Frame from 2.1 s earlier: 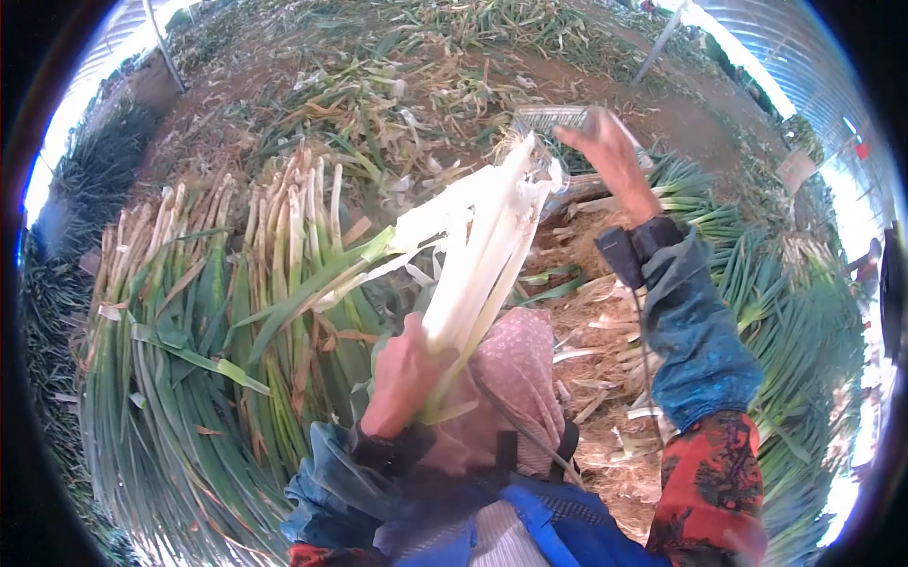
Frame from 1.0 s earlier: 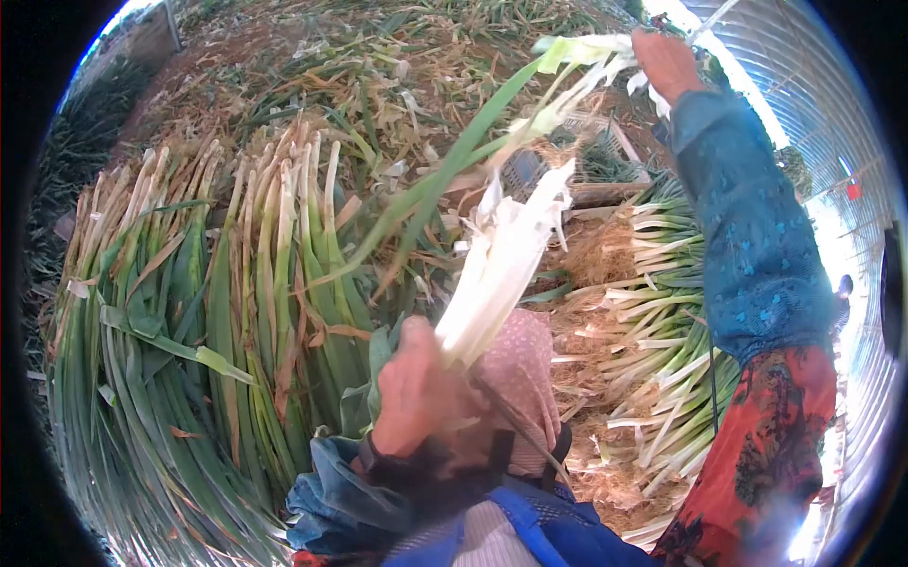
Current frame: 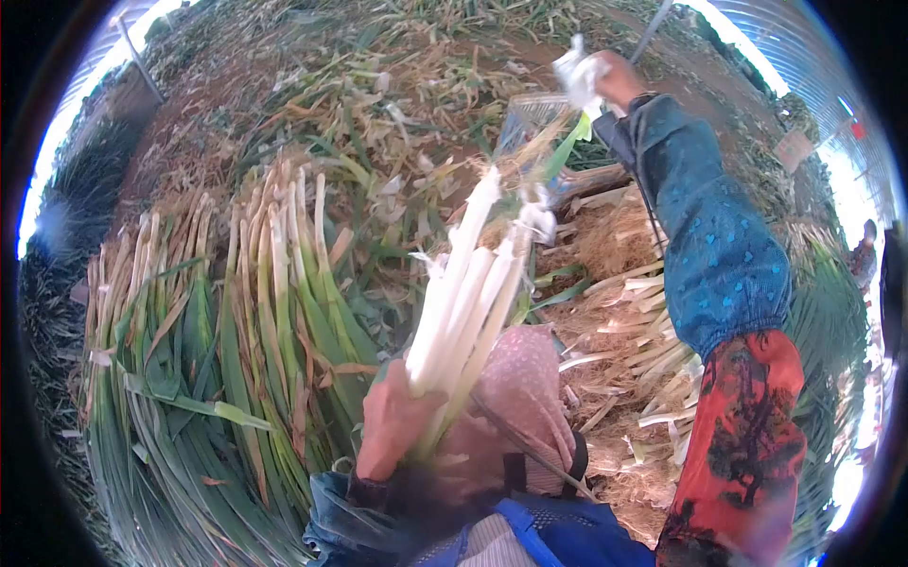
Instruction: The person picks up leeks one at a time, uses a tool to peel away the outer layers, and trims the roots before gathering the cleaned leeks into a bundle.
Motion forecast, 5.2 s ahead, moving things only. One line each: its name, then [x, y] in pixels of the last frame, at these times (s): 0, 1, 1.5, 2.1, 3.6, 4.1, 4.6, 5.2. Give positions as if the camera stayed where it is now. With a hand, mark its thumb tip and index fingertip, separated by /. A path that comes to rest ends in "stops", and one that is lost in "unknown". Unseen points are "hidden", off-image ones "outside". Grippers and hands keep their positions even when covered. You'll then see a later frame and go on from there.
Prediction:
bundle of peeled leeks: [454, 337] [458, 345] [457, 343] [460, 340] [464, 344] [457, 343] [431, 367] [417, 422]
left hand: [443, 393]/[410, 374] [442, 400]/[407, 389] [444, 403]/[409, 392] [444, 399]/[409, 387] [449, 403]/[412, 388] [444, 402]/[409, 387] [426, 413]/[418, 385] [387, 473]/[398, 427]
right hand: [581, 79]/[574, 64] [565, 176]/[574, 156] [566, 160]/[566, 163] [537, 139]/[529, 113] [514, 212]/[509, 204] [552, 120]/[552, 99] [463, 319]/[434, 305] [451, 331]/[423, 319]

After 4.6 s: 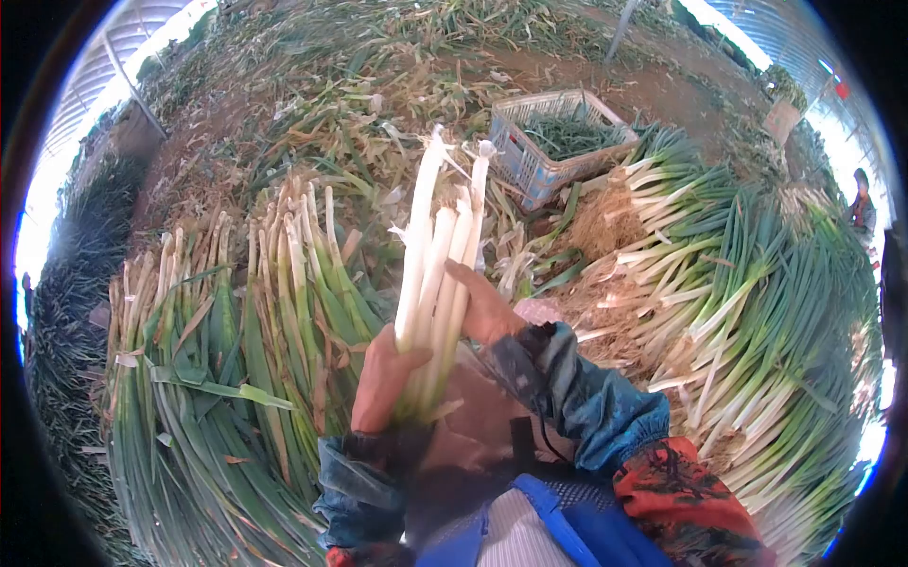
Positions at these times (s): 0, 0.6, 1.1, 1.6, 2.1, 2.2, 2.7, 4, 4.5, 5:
bundle of peeled leeks: [430, 315] [419, 358] [404, 331] [469, 320] [513, 315] [492, 315] [481, 332] [788, 498] hidden hidden
left hand: [427, 354]/[421, 335] [392, 401]/[403, 365] [395, 373]/[402, 348] [474, 399]/[461, 335] [496, 393]/[501, 341] [469, 384]/[475, 343] [452, 401]/[455, 360] [463, 304]/[456, 279] [385, 372]/[371, 355] [389, 411]/[367, 393]
right hand: [452, 269]/[430, 266] [443, 277]/[420, 273] [441, 304]/[420, 289] [493, 266]/[451, 268] [503, 338]/[483, 321] [487, 329]/[462, 323] [464, 359]/[456, 347] [775, 496]/[772, 500] [795, 459]/[813, 461] [585, 303]/[591, 292]

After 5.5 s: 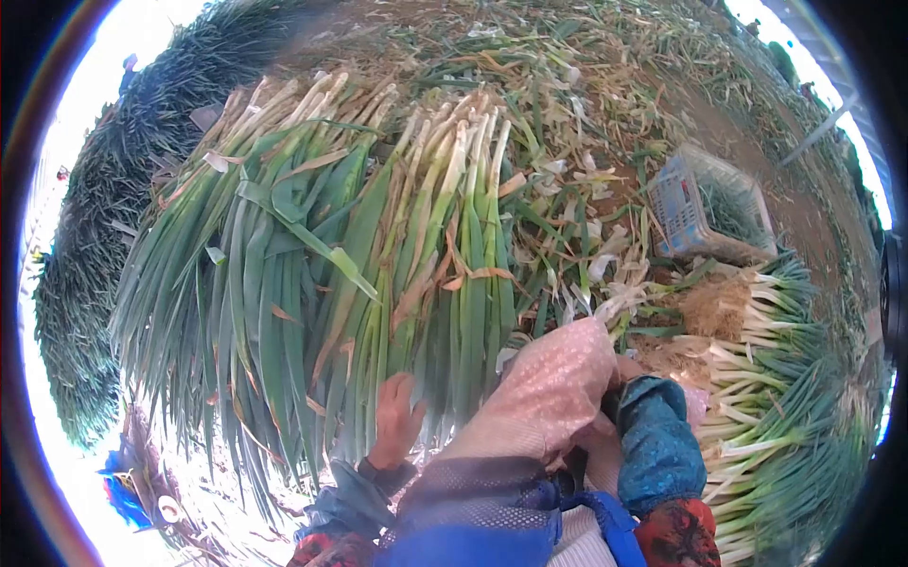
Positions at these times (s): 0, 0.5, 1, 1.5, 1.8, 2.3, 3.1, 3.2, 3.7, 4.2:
leek peeling tool with hose: hidden [644, 203] [453, 325] [471, 304] [511, 273] [507, 272] [522, 243] [522, 232] [529, 224] [520, 263]
slender leek: [492, 206] [492, 206] [492, 206] [492, 206] [492, 206] [492, 206] [492, 206] [492, 206] [488, 202] [478, 224]
left hand: [421, 402]/[414, 378] [499, 306]/[489, 290] [438, 307]/[461, 310] [454, 308]/[462, 294] [358, 246]/[340, 223] [335, 229]/[328, 202] [480, 218]/[482, 207] [483, 218]/[487, 210] [493, 237]/[483, 223] [484, 253]/[481, 235]
right hand: [600, 372]/[604, 369] [664, 293]/[672, 264] [484, 410]/[496, 364] [466, 371]/[479, 331] [508, 328]/[502, 311] [516, 323]/[505, 307] [523, 280]/[534, 270] [524, 270]/[533, 258] [530, 260]/[538, 251] [531, 311]/[541, 290]

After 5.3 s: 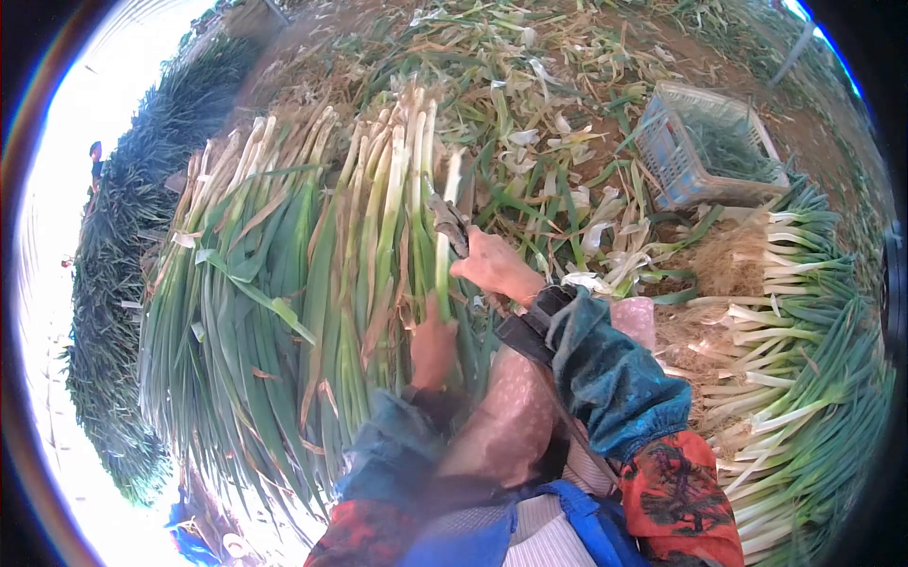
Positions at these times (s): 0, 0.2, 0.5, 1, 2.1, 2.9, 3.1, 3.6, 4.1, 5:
leek peeling tool with hose: [448, 224] [470, 219] [416, 309] [423, 290] [423, 281] [421, 268] [416, 252] [432, 262] [390, 320] [395, 303]
slender leek: [443, 276] [478, 254] stops
thick leek: [389, 227] [389, 227] [389, 227] [383, 255] [388, 281] [383, 310] [388, 322] [420, 320] [436, 276] [436, 276]
thin leek: hidden hidden hidden hidden hidden hidden hidden [337, 256] [347, 260] [379, 323]
left hand: [457, 323]/[436, 291] [424, 280]/[423, 267] [380, 304]/[376, 289] [397, 290]/[386, 284] [398, 332]/[400, 322] [401, 361]/[393, 334] [407, 383]/[398, 352] [406, 346]/[398, 324] [351, 294]/[338, 290] [392, 382]/[388, 362]
right hand: [460, 265]/[478, 247] [478, 279]/[494, 249] [442, 345]/[451, 313] [446, 336]/[460, 309] [447, 335]/[459, 294] [438, 310]/[452, 280] [434, 294]/[449, 270] [443, 311]/[458, 282] [419, 376]/[422, 362] [420, 349]/[428, 313]

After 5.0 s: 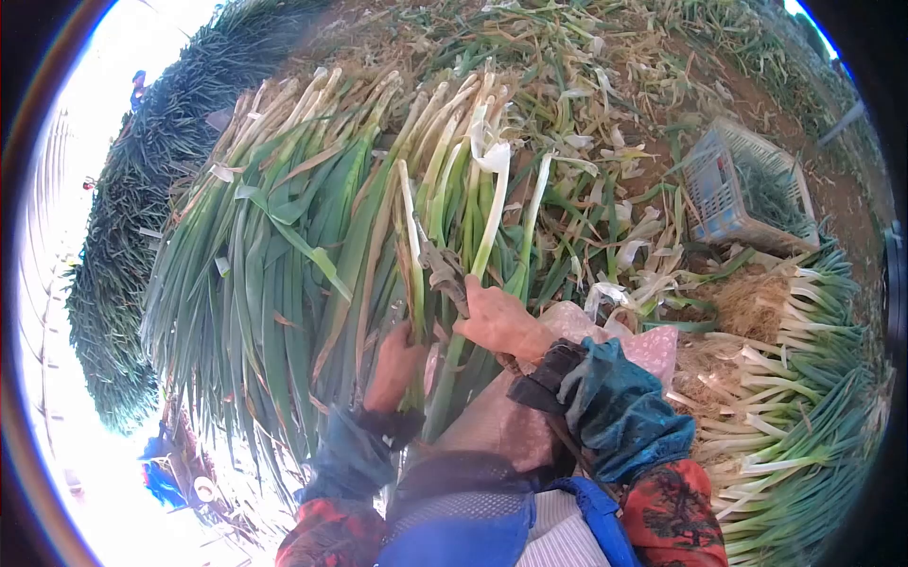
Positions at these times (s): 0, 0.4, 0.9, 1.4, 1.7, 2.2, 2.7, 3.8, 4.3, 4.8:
leek peeling tool with hose: [444, 272] [452, 254] [441, 259] [459, 245] [468, 257] [464, 285] [466, 262] [473, 258] [484, 247] [458, 294]
thin leek: [417, 291] [432, 325] [521, 266] stops
thick leek: hidden hidden hidden [441, 178] [443, 205] [434, 217] [442, 281] [518, 256] stops
long leek: hidden hidden hidden hidden hidden hidden hidden hidden [451, 190] [430, 221]
left hand: [421, 351]/[419, 331] [432, 400]/[424, 363] [387, 223]/[390, 221] [429, 211]/[415, 198] [436, 239]/[419, 223] [433, 241]/[411, 237] [426, 312]/[422, 302] [444, 225]/[446, 219] [443, 217]/[430, 212] [420, 256]/[407, 244]
right hand: [461, 323]/[474, 289] [464, 317]/[482, 282] [462, 306]/[479, 278] [475, 296]/[487, 283] [481, 310]/[500, 284] [481, 344]/[496, 310] [477, 310]/[496, 284] [488, 299]/[505, 277] [489, 295]/[503, 276] [476, 348]/[495, 315]

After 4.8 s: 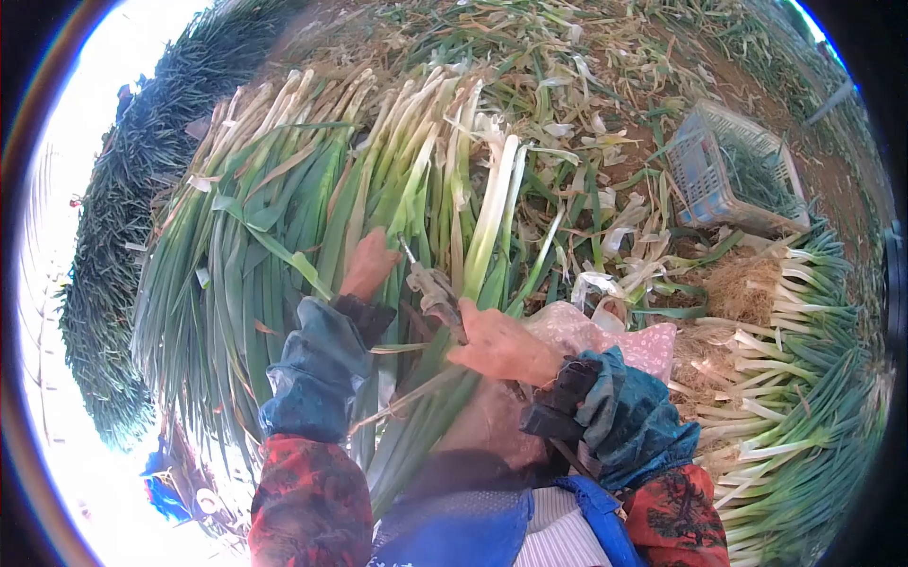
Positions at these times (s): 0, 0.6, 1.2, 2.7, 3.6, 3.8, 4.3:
leek peeling tool with hose: [433, 293] [449, 250] [471, 248] [476, 266] [479, 205] [468, 227] [474, 229]
long leek: [402, 220] [408, 319] [459, 320] [524, 226] stops
slender leek: hidden hidden hidden [448, 202] [456, 269] [485, 235] [497, 230]
left hand: [398, 256]/[384, 244] [401, 365]/[392, 333] [449, 364]/[445, 331] [454, 232]/[445, 229] [457, 307]/[444, 301] [469, 305]/[456, 296] [467, 273]/[467, 257]
right hand: [454, 348]/[472, 313] [460, 293]/[479, 273] [480, 312]/[500, 282] [481, 324]/[494, 295] [477, 252]/[500, 236] [478, 278]/[499, 255] [483, 271]/[502, 254]

